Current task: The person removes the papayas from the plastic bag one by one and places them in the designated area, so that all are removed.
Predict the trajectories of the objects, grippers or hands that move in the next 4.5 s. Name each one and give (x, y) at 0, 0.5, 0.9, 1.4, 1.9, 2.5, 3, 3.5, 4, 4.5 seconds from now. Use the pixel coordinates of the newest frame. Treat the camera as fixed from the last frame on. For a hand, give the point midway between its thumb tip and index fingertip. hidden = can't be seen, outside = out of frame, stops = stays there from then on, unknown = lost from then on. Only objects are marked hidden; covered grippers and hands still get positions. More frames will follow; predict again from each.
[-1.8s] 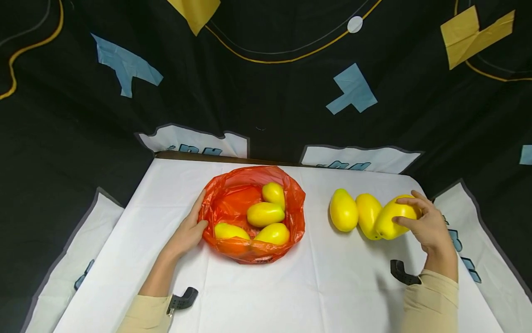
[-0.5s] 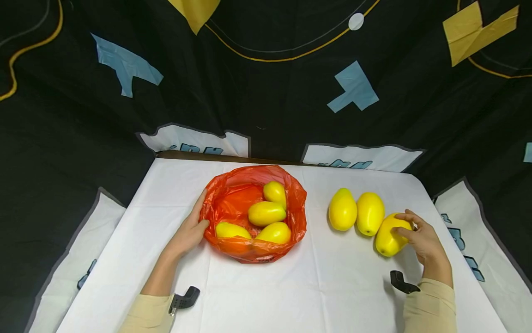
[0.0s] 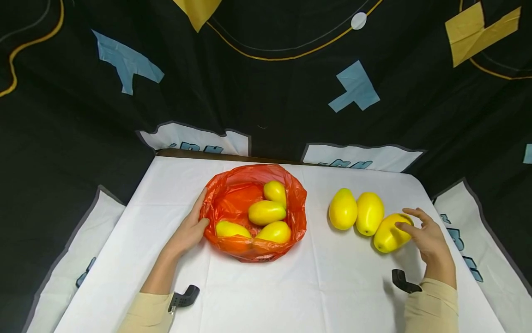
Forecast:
right hand: (391, 214) (401, 187) (374, 172) (341, 158) (313, 150) (276, 162) (255, 174) (236, 190) (224, 212) (219, 225)

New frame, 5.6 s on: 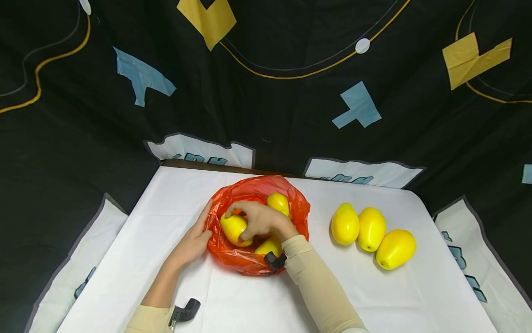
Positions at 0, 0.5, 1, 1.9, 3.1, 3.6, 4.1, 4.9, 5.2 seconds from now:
yellow papaya: (236, 230) (246, 217) (270, 199) (317, 201) (333, 241) (333, 254) (335, 257) (330, 255) (330, 253)
right hand: (228, 229) (238, 216) (262, 199) (308, 200) (322, 238) (322, 251) (326, 253) (328, 254) (336, 247)

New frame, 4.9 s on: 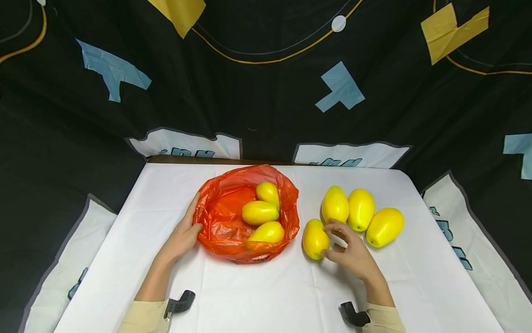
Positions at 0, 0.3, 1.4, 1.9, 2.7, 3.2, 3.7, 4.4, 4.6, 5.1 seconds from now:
yellow papaya: (260, 213) (260, 213) (260, 213) (260, 213) (260, 213) (260, 213) (252, 215) (241, 221) (240, 220) (241, 214)
right hand: (317, 239) (324, 232) (317, 187) (291, 172) (255, 179) (245, 190) (235, 200) (227, 212) (226, 213) (229, 206)

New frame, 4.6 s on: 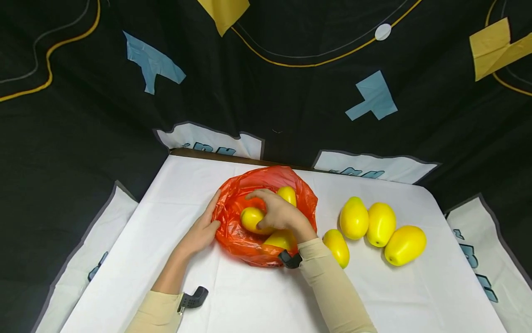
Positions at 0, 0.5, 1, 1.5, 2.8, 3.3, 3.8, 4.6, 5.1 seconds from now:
yellow papaya: (258, 221) (258, 215) (257, 211) (257, 211) (273, 196) (306, 184) (341, 192) (378, 231) (378, 242)
right hand: (246, 213) (248, 206) (246, 200) (242, 205) (263, 190) (295, 179) (331, 186) (366, 222) (366, 232)

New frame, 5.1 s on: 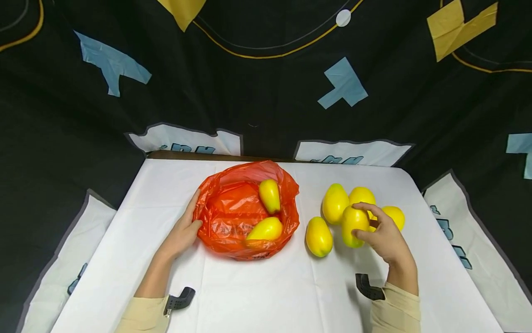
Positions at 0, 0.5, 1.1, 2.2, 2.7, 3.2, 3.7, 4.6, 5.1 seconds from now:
yellow papaya: (355, 226) (350, 241) (347, 244) stops
yellow papaya: (269, 196) (269, 196) (269, 196) (269, 196) (269, 196) (269, 196) (269, 196) (253, 201) (247, 206)
right hand: (346, 218) (340, 231) (337, 235) (363, 186) (331, 156) (284, 157) (257, 168) (239, 189) (229, 198)

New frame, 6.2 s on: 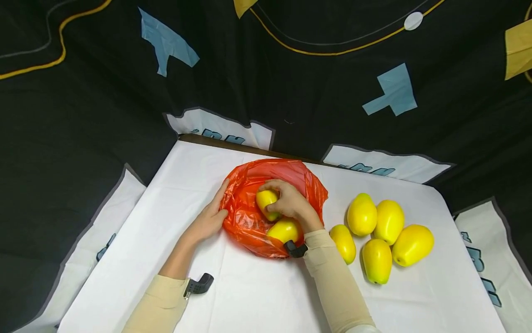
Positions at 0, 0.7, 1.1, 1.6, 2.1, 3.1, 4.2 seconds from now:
yellow papaya: (269, 204) (284, 184) (301, 178) (328, 175) (358, 177) (403, 203) (419, 251)
right hand: (257, 199) (272, 182) (289, 177) (316, 174) (347, 175) (393, 198) (412, 241)

